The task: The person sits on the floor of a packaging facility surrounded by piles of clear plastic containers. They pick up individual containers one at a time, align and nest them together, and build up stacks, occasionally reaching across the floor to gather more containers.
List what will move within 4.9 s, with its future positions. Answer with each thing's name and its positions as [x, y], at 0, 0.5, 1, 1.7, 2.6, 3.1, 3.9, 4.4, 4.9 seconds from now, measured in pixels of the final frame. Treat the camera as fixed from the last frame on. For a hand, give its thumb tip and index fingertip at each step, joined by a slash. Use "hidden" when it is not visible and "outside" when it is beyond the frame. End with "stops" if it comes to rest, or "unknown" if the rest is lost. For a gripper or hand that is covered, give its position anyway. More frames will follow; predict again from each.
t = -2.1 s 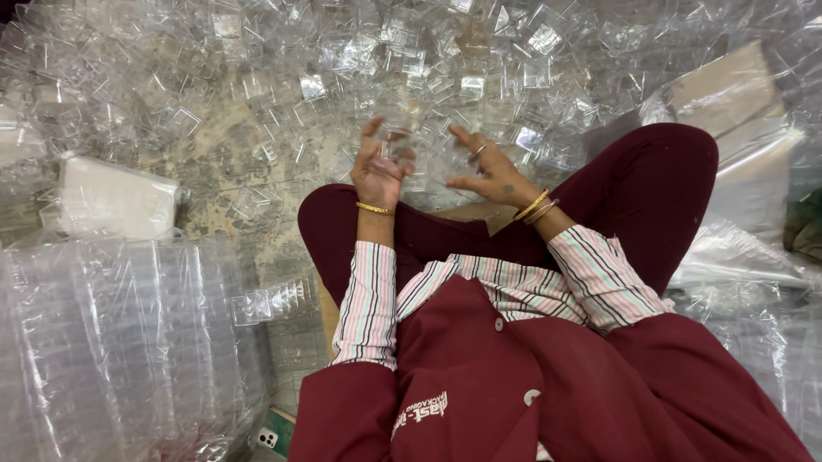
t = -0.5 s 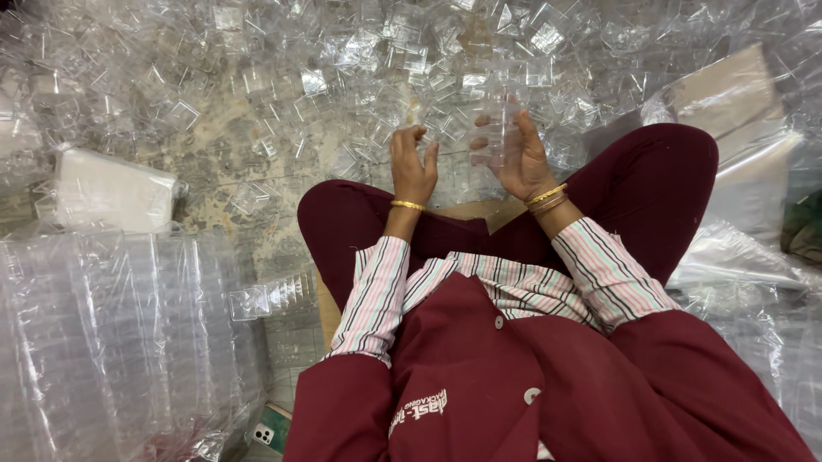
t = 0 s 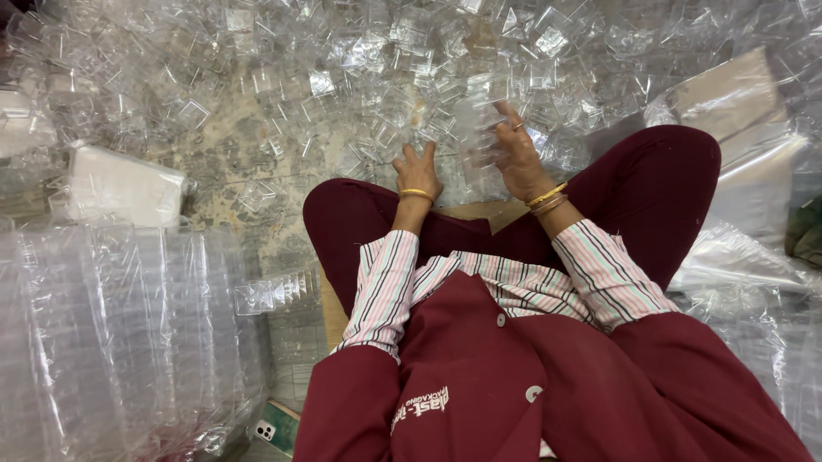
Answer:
stack of clear plastic containers: [480, 126] [447, 159] [456, 166] [448, 156] [452, 159] [471, 150] [467, 134] [414, 228] [360, 228]
stack of clear plastic containers: [275, 291] [275, 291] [275, 291] [275, 291] [275, 291] [275, 291] [274, 276] [284, 238] hidden
left hand: [431, 175]/[434, 138] [387, 120]/[414, 123] [410, 136]/[424, 115] [448, 154]/[437, 144] [442, 155]/[438, 152] [392, 177]/[360, 173] [309, 260]/[257, 276] [318, 256]/[273, 211] [258, 295]/[215, 220]
right hand: [500, 126]/[492, 100] [455, 181]/[456, 131] [463, 159]/[452, 128] [456, 162]/[460, 121] [454, 166]/[457, 125] [481, 133]/[478, 104] [481, 138]/[473, 107] [440, 238]/[422, 207] [439, 243]/[429, 217]

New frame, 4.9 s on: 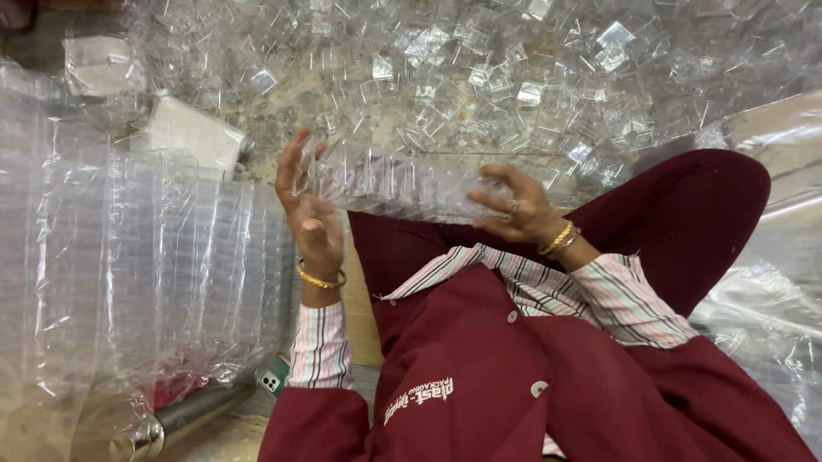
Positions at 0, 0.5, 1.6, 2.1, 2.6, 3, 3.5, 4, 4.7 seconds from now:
stack of clear plastic containers: [405, 186] [484, 204] [456, 248] [448, 241] [458, 238] [466, 237] [541, 287] [467, 307] [416, 271]
clear plastic bag: hidden hidden hidden [766, 166] [817, 191] [821, 199] [774, 212] [690, 233] [646, 239]
left hand: [305, 219]/[281, 146] [402, 249]/[384, 194] [472, 282]/[469, 244] [472, 288]/[470, 246] [476, 284]/[474, 245] [476, 283]/[470, 244] [520, 282]/[529, 244] [562, 259]/[571, 210] [507, 273]/[514, 230]
right hand: [474, 223]/[470, 192] [536, 207]/[506, 216] [711, 163]/[714, 142] [779, 152]/[792, 156] outside outside [790, 163]/[800, 172] [763, 212]/[793, 227] [552, 254]/[549, 216]

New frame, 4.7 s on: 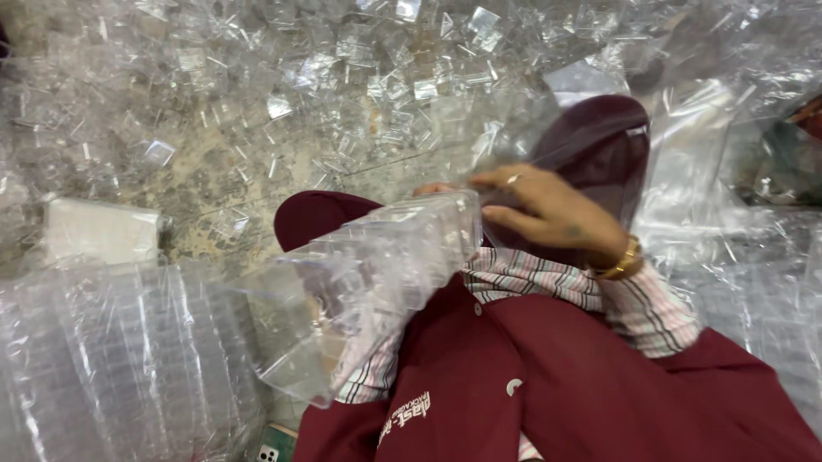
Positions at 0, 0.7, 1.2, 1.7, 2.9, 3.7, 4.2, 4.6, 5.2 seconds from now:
stack of clear plastic containers: [372, 276] [351, 297] [283, 301] [245, 294] [391, 192] [437, 219] [449, 217] stops
clear plastic bag: [565, 173] [564, 173] [542, 174] [539, 163] [488, 107] [411, 242] [434, 249] [429, 258] [429, 258]
left hand: [457, 248]/[452, 206] [470, 263]/[456, 212] [433, 275]/[407, 224] [397, 271]/[379, 240] [369, 261]/[318, 229] [420, 280]/[411, 257] [358, 283]/[368, 265] [379, 146]/[356, 119] [408, 141]/[386, 108]
right hand: [488, 215]/[474, 180] [501, 190]/[506, 177] [549, 124]/[571, 143] [510, 149]/[470, 127] [444, 205]/[371, 169] [397, 354]/[314, 348] [409, 298]/[388, 272] [492, 123]/[472, 80] [442, 122]/[453, 79]

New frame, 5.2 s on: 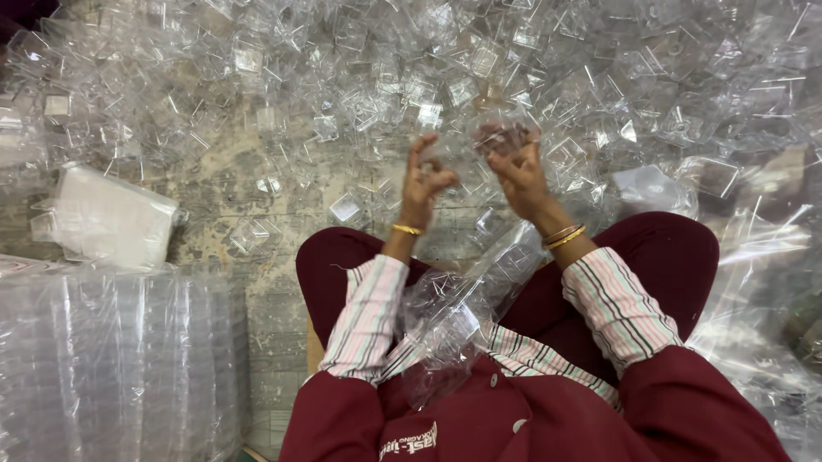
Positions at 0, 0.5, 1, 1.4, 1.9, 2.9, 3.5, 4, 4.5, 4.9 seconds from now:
short stack of clear plastic containers: [503, 136] [499, 141] [499, 189] [473, 213] [475, 193] [491, 168] [459, 205] [462, 206] [435, 194] [248, 243]
left hand: [451, 174]/[434, 133] [441, 158]/[410, 125] [421, 195]/[420, 147] [437, 211]/[469, 177] [385, 159]/[371, 122] [375, 214]/[348, 182] [399, 191]/[423, 162] [433, 216]/[431, 192] [442, 220]/[440, 183] [277, 235]/[229, 235]
right hand: [489, 161]/[509, 120] [490, 161]/[509, 114] [509, 187]/[506, 148] [473, 223]/[482, 172] [478, 185]/[474, 147] [514, 158]/[477, 157] [455, 208]/[457, 166] [453, 211]/[446, 168] [456, 227]/[466, 174] [497, 165]/[515, 131]

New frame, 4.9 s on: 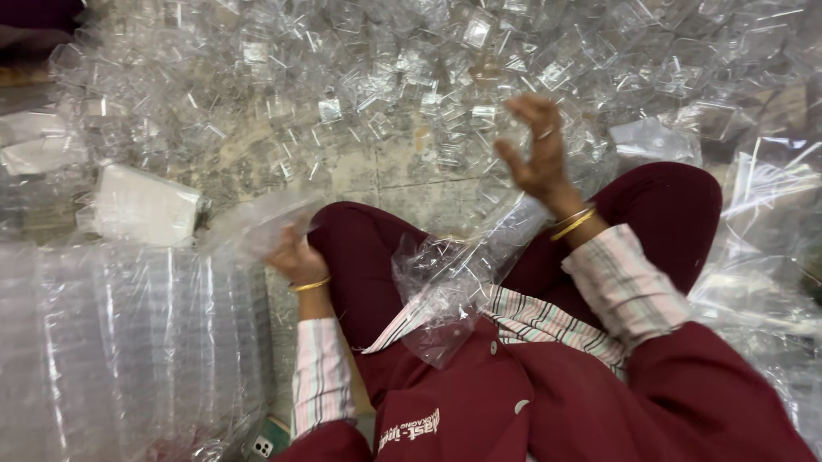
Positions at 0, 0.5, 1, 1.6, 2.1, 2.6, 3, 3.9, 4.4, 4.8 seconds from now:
short stack of clear plastic containers: [263, 225] [265, 289] stops
short stack of clear plastic containers: hidden hidden hidden [544, 92] [539, 108] [466, 145] [457, 176] [468, 140] [464, 141] [460, 150]
left hand: [293, 224]/[249, 225] [304, 274]/[253, 296] [301, 222]/[285, 217] [439, 181]/[423, 142] [424, 221]/[427, 185] [401, 153]/[428, 124] [433, 153]/[458, 147] [446, 148]/[446, 152] [446, 148]/[444, 139] [434, 147]/[435, 144]
right hand: [498, 140]/[512, 104] [718, 10]/outside [620, 40]/outside [519, 108]/[564, 51] [540, 130]/[567, 82] [463, 186]/[476, 128] [457, 213]/[471, 121] [456, 165]/[490, 115] [448, 167]/[481, 119] [442, 171]/[473, 124]

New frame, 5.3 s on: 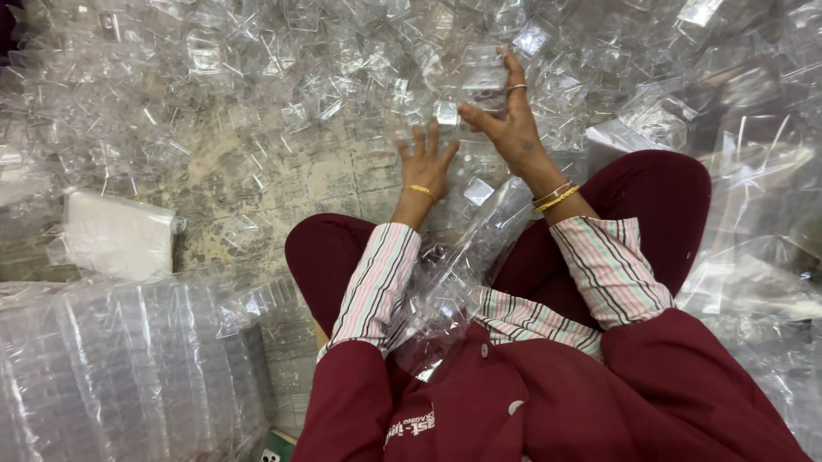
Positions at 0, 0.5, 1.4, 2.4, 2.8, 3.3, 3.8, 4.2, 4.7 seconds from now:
short stack of clear plastic containers: [478, 77] [433, 150] [440, 166] [476, 99] [460, 116] [472, 103] [449, 154] [441, 167] [434, 164]
left hand: [445, 166]/[454, 129] [395, 137]/[372, 112] [431, 163]/[445, 120] [428, 177]/[412, 148] [438, 138]/[435, 131] [408, 150]/[388, 122] [386, 129]/[363, 115] [397, 150]/[369, 120] [391, 147]/[374, 133]
right hand: [464, 110]/[504, 47] [433, 184]/[434, 103] [471, 157]/[426, 149] [517, 81]/[473, 63] [485, 103]/[458, 81] [507, 86]/[479, 73] [440, 137]/[436, 111] [428, 172]/[431, 117] [432, 167]/[426, 125]

